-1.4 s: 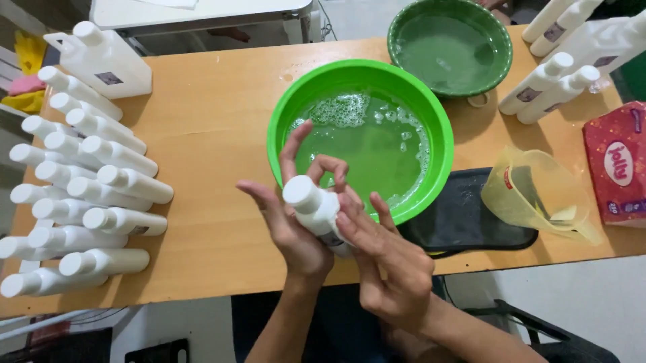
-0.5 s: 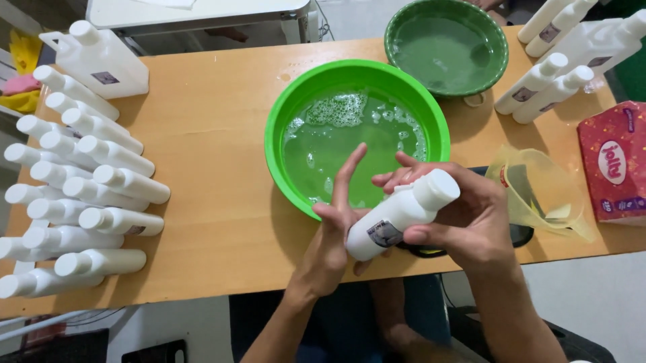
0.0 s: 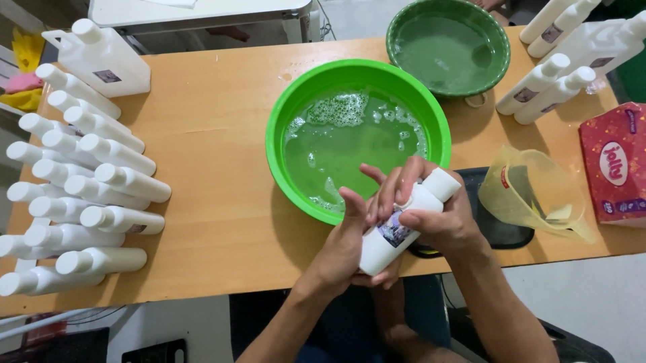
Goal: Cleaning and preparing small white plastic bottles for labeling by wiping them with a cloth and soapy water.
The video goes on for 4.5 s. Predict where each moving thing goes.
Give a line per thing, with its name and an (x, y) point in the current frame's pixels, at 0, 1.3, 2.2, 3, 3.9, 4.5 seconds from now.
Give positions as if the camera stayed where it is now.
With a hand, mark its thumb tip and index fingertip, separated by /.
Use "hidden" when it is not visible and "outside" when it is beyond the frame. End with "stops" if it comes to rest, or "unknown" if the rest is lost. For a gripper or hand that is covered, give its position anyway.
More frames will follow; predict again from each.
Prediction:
small white plastic bottle: (406, 224) (374, 204) (305, 183) (310, 190) (343, 180) (353, 184)
crumpled white tissue: (404, 200) (421, 206) (348, 249) (386, 201) (369, 191) (342, 242)
left hand: (352, 193)/(421, 202) (363, 216)/(393, 228) (278, 178)/(340, 171) (342, 197)/(303, 146) (296, 169)/(330, 147) (284, 173)/(334, 141)
right hand: (401, 221)/(402, 206) (421, 212)/(426, 208) (375, 269)/(352, 256) (397, 212)/(387, 193) (361, 227)/(337, 217) (366, 261)/(341, 262)

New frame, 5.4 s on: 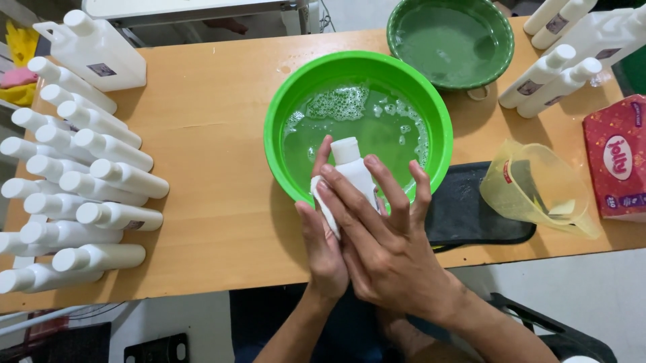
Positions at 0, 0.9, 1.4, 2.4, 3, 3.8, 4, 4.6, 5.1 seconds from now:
small white plastic bottle: (356, 184) (359, 210) (383, 184) (236, 174) (258, 175) (258, 175) (258, 175) (258, 175) (252, 179)
crumpled white tissue: (324, 204) (357, 267) (388, 200) (414, 202) (406, 198) (287, 278) (345, 175) (406, 177) (369, 218)
left hand: (298, 202)/(325, 142) (286, 205)/(322, 138) (290, 206)/(351, 152) (257, 194)/(202, 153) (225, 229)/(171, 188) (226, 192)/(307, 140) (225, 205)/(311, 149) (271, 273)/(263, 211) (268, 192)/(252, 195)
right hand: (334, 233)/(315, 187) (364, 268)/(345, 261) (372, 209)/(369, 192) (398, 211)/(397, 200) (396, 204)/(398, 186) (339, 313)/(294, 305) (379, 210)/(353, 195) (430, 171)/(419, 169) (375, 207)/(392, 200)

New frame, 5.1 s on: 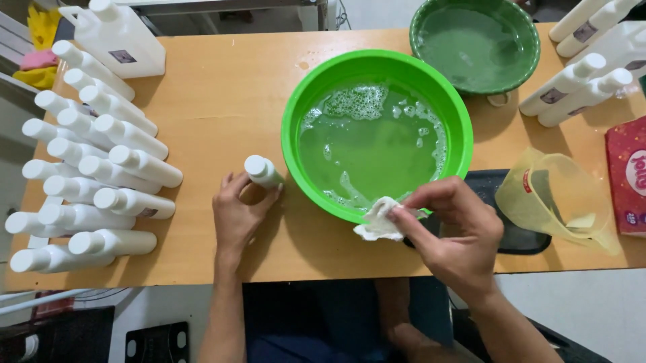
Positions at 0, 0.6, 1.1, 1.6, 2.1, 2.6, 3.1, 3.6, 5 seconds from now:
small white plastic bottle: (264, 173) (311, 225) (316, 251) (270, 225) (318, 220) (281, 194) (335, 240) (303, 220) (305, 214)
crumpled white tissue: (385, 220) (375, 197) (365, 225) (360, 225) (367, 228) (364, 220) (372, 209) (373, 227) (363, 230)
left hand: (279, 187)/(263, 190) (326, 261)/(328, 239) (367, 249)/(347, 236) (328, 225)/(311, 226) (366, 235)/(341, 220) (333, 213)/(315, 207) (379, 242)/(352, 223) (359, 238)/(338, 231) (355, 229)/(340, 227)
right hand: (391, 210)/(408, 203) (377, 207)/(400, 201) (377, 225)/(393, 232) (377, 242)/(387, 213) (376, 241)/(371, 233) (380, 231)/(394, 199) (390, 225)/(391, 201) (386, 228)/(396, 202) (358, 239)/(352, 213)

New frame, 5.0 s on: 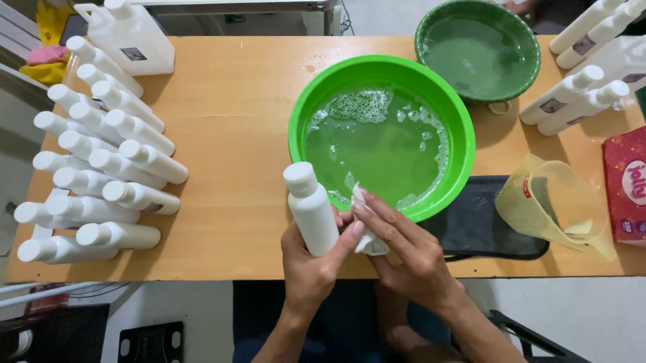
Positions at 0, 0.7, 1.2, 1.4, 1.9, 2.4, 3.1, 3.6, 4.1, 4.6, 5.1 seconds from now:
small white plastic bottle: (312, 211) (353, 200) (370, 223) (355, 192) (342, 182) (353, 193) (367, 205) (378, 204) (366, 205) (360, 216) (368, 215)
crumpled white tissue: (367, 228) (360, 257) (385, 217) (351, 235) (347, 247) (361, 211) (391, 203) (397, 210) (363, 243) (378, 217) (358, 253)
left hand: (360, 227)/(345, 225) (323, 209)/(333, 189) (346, 217)/(380, 255) (327, 199)/(370, 195) (322, 197)/(376, 166) (345, 201)/(371, 173) (365, 218)/(362, 171) (366, 217)/(373, 178) (343, 203)/(365, 183) (348, 207)/(376, 206) (341, 196)/(370, 195)
right hand: (363, 237)/(358, 211) (358, 245)/(351, 230) (381, 224)/(368, 194) (358, 270)/(334, 259) (371, 241)/(349, 232) (366, 221)/(353, 208) (398, 202)/(400, 192) (400, 210)/(400, 196) (370, 240)/(365, 229) (386, 213)/(382, 202) (374, 265)/(361, 248)

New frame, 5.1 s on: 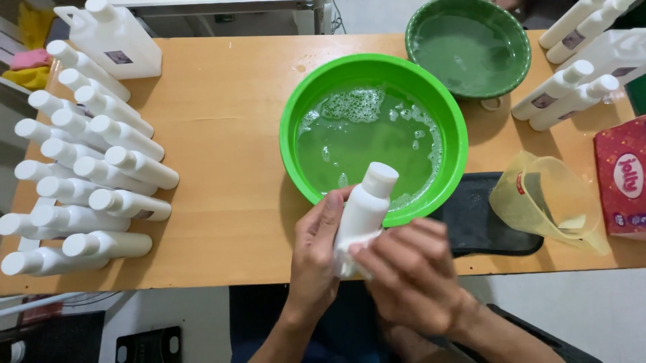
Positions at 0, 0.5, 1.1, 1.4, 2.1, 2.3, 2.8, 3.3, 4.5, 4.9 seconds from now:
small white plastic bottle: (363, 218) (369, 228) (372, 214) (372, 218) (372, 217) (355, 209) (329, 185) (317, 172) (340, 210) (346, 221)
crumpled white tissue: (353, 257) (374, 235) (352, 266) (383, 221) (390, 206) (346, 268) (350, 258) (371, 256) (362, 238) (375, 205)
left hand: (335, 199)/(365, 197) (357, 213)/(373, 211) (349, 185)/(380, 197) (350, 201)/(371, 207) (360, 207)/(384, 206) (335, 188)/(377, 196) (314, 184)/(331, 147) (306, 178)/(310, 138) (319, 191)/(335, 174) (327, 196)/(356, 190)
right hand: (370, 269)/(357, 252) (372, 246)/(379, 222) (367, 275)/(358, 255) (388, 217)/(385, 204) (403, 202)/(395, 190) (368, 275)/(345, 256) (360, 271)/(342, 258) (375, 261)/(361, 257) (380, 256)/(371, 239) (373, 241)/(345, 227)

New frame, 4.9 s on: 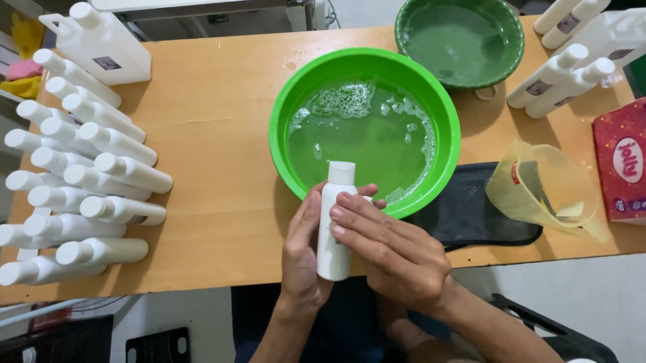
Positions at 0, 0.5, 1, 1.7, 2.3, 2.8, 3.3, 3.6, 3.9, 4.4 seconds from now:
small white plastic bottle: (336, 221) (337, 218) (330, 226) (330, 226) (336, 216) (346, 220) (339, 219) (320, 221) (318, 238) (308, 242)
crumpled white tissue: (361, 204) (350, 211) (395, 199) (368, 214) (379, 211) (348, 204) (351, 212) (419, 216) (406, 206) (346, 241)
left hand: (316, 196)/(346, 189) (338, 214)/(357, 188) (342, 230)/(353, 192) (326, 228)/(347, 202) (316, 200)/(366, 181) (325, 201)/(348, 198) (325, 197)/(363, 180) (297, 216)/(346, 169) (333, 272)/(349, 196) (306, 276)/(362, 195)
right hand: (360, 240)/(332, 227) (363, 217)/(352, 210) (409, 197)/(395, 195) (375, 214)/(370, 205) (385, 211)/(390, 200) (379, 227)/(358, 209) (368, 220)/(356, 206) (409, 216)/(431, 195) (412, 205)/(408, 193) (364, 238)/(345, 228)

